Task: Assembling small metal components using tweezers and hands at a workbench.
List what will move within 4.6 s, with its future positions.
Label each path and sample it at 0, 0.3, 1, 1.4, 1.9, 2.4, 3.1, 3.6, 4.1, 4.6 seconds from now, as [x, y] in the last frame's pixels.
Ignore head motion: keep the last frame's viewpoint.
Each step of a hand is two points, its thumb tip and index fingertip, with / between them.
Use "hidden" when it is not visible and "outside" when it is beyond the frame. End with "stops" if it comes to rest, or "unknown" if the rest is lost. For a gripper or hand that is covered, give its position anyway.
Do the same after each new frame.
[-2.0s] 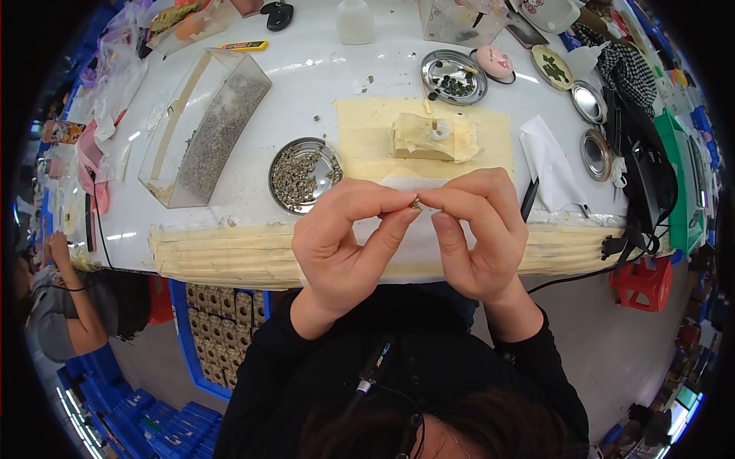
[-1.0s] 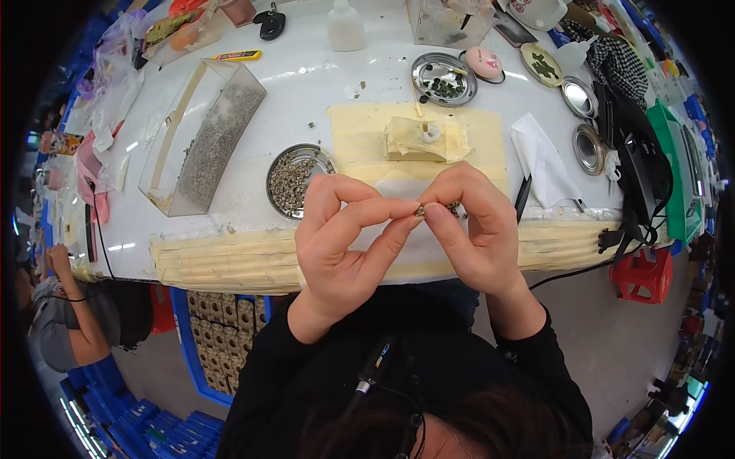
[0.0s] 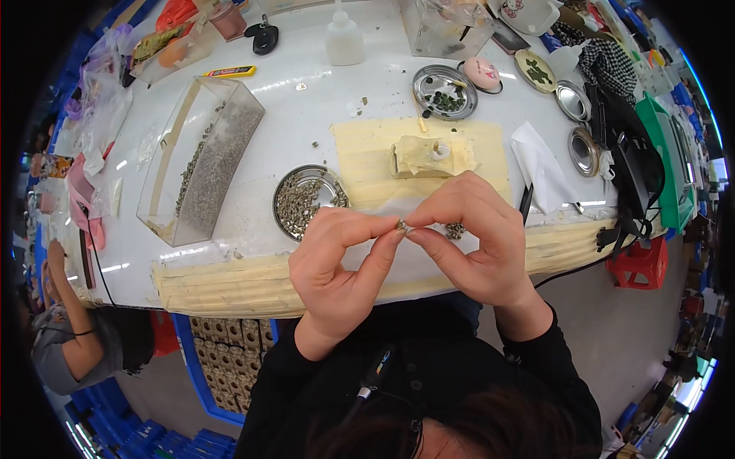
small metal component: [402, 226] [402, 226] [408, 233] [411, 235] [415, 240] [418, 236] [417, 238] [416, 235] [415, 233] [409, 235]
left hand: [394, 233]/[388, 222] [387, 233]/[387, 222] [396, 236]/[395, 228] [401, 241]/[398, 232] [402, 245]/[399, 232] [404, 244]/[403, 232] [404, 243]/[404, 232] [399, 241]/[400, 231] stops
right hand: [418, 233]/[420, 221] [414, 240]/[418, 230] [413, 248]/[422, 233] [415, 250]/[423, 237] [423, 239]/[420, 235] stops

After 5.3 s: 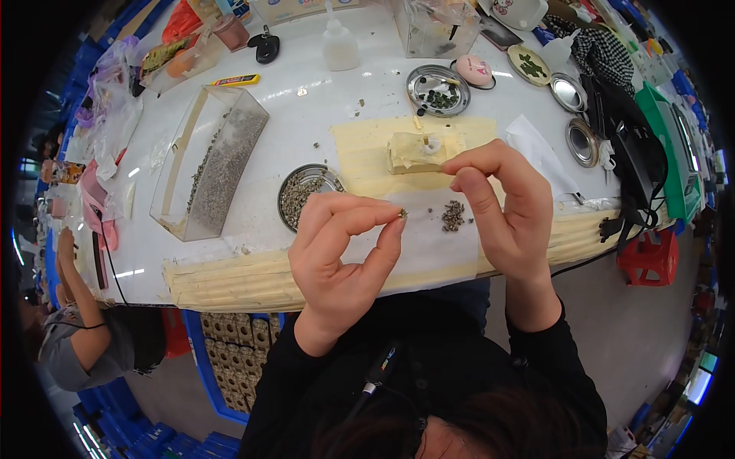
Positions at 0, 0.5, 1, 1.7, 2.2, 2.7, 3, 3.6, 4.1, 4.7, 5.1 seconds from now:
small metal component: [403, 213] [398, 208] [397, 221] [377, 228] stops
utility knife blade: hidden hidden hidden hidden hidden hidden hidden [581, 130] [527, 171] [452, 218] [473, 234]
left hand: [393, 222]/[389, 212] [391, 220]/[388, 207] [387, 228]/[385, 217] [350, 246]/[360, 234] [357, 224]/[376, 207] [358, 235]/[376, 220] [385, 232]/[395, 219] [378, 242]/[391, 226] [391, 245]/[404, 234] [392, 240]/[406, 231] [408, 259]/[411, 256]
right hand: [458, 175]/[451, 168] [426, 202]/[430, 198] [412, 228]/[419, 219] [573, 170]/[575, 162] [568, 163]/[569, 158] [564, 169]/[566, 160] [563, 170]/[567, 158] [587, 160]/[592, 142] [554, 191]/[544, 176] [484, 234]/[454, 212] [474, 242]/[457, 240]

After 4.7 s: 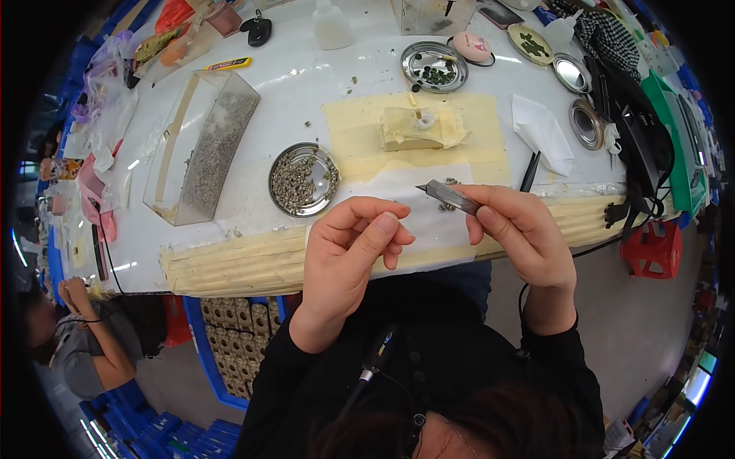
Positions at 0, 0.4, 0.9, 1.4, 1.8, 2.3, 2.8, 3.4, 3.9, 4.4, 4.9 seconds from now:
utility knife blade: [448, 196] [469, 212] [429, 257] [425, 287] [400, 313] stops
left hand: [384, 219]/[400, 210] [401, 238]/[405, 236] [411, 262]/[408, 262] [412, 293]/[407, 290] [390, 319]/[387, 319] unknown
right hand: [482, 213]/[450, 189] [470, 220]/[452, 218] [411, 289]/[437, 257] [408, 319]/[421, 295] [388, 336]/[395, 325] [383, 340]/[390, 327] [384, 340]/[385, 329] stops

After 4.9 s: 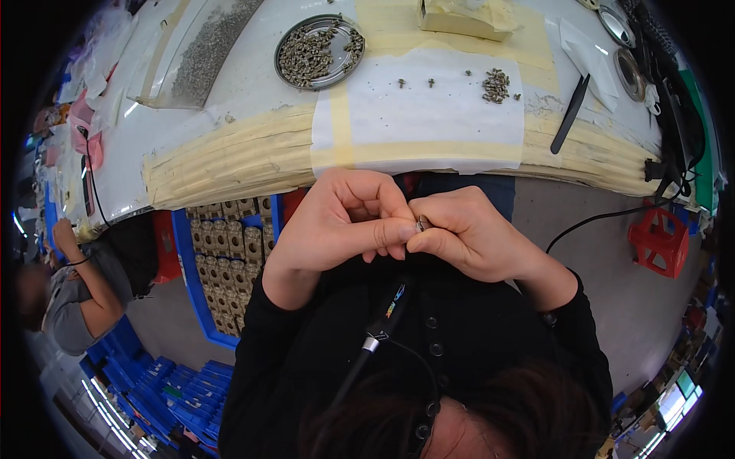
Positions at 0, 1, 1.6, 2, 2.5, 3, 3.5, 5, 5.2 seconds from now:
utility knife blade: [424, 223] [423, 220] [422, 216] [422, 216] [420, 216] [402, 203] [408, 198] stops
left hand: [410, 229]/[402, 230] [407, 225]/[400, 230] [406, 219]/[400, 228] [405, 217]/[399, 227] [403, 217]/[398, 228] [386, 205]/[388, 218] [385, 191]/[388, 201] [395, 195]/[391, 209] [395, 194]/[391, 208]
right hand: [406, 246]/[405, 242] [405, 242]/[404, 242] [404, 235]/[404, 236] [405, 233]/[406, 237] [401, 241]/[426, 234] [392, 213]/[404, 225] [396, 209]/[405, 213] [397, 207]/[412, 206] [397, 207]/[412, 204]

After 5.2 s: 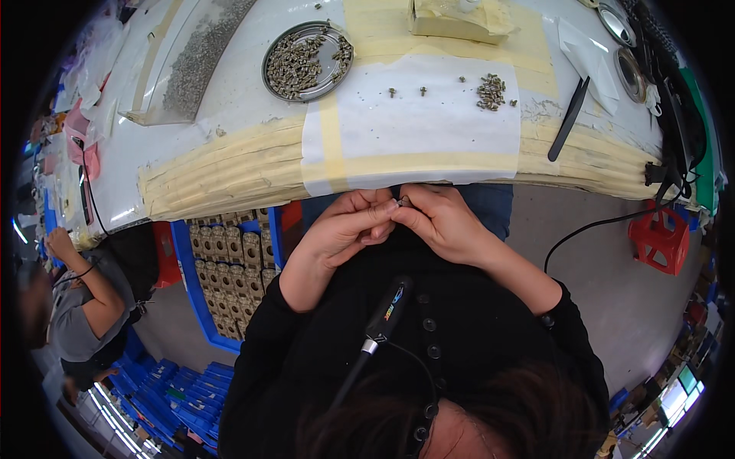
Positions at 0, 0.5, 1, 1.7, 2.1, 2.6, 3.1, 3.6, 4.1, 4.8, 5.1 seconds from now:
utility knife blade: [404, 202] [405, 202] [406, 201] [416, 193] [425, 209] [413, 231] [413, 232] [413, 233] [412, 235] [433, 220] [427, 211]
left hand: [390, 203]/[386, 216] [389, 203]/[385, 217] [387, 203]/[388, 214] [387, 197]/[395, 190] [394, 211]/[399, 207] [398, 239]/[400, 235] [395, 240]/[399, 232] [396, 237]/[400, 231] [396, 239]/[400, 233] [390, 212]/[400, 220] [388, 205]/[394, 227]
right hand: [393, 215]/[408, 211] [392, 214]/[410, 212] [392, 214]/[410, 210] [407, 207]/[415, 202] [402, 232]/[422, 222] [402, 253]/[416, 244] [401, 253]/[418, 247] [402, 253]/[415, 247] [403, 252]/[412, 250] [418, 245]/[441, 236] [404, 232]/[429, 226]

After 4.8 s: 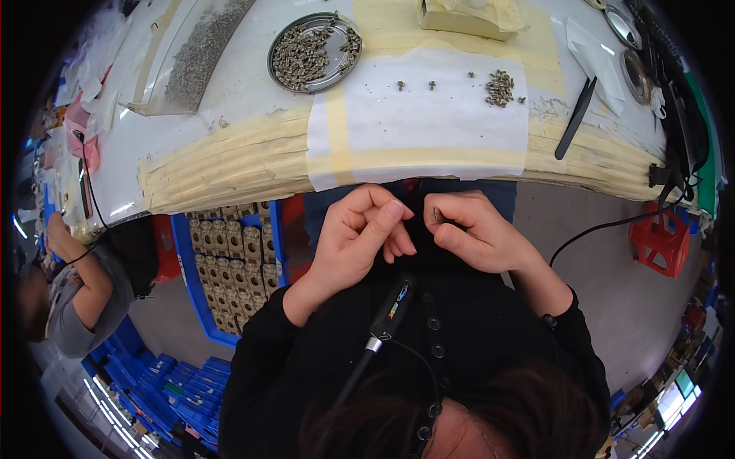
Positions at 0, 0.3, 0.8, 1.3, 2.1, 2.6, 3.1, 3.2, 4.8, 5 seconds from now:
utility knife blade: [439, 216] [433, 206] [437, 213] [426, 213] [419, 215] stops
left hand: [395, 207]/[404, 216] [394, 199]/[399, 222] [396, 199]/[390, 250] [398, 193]/[375, 248] [402, 199]/[369, 248] [402, 203]/[370, 250] stops
right hand: [423, 240]/[446, 232] [409, 227]/[435, 222] [411, 230]/[426, 214] [432, 218]/[409, 178] [431, 223]/[407, 186] [429, 221]/[406, 191] stops

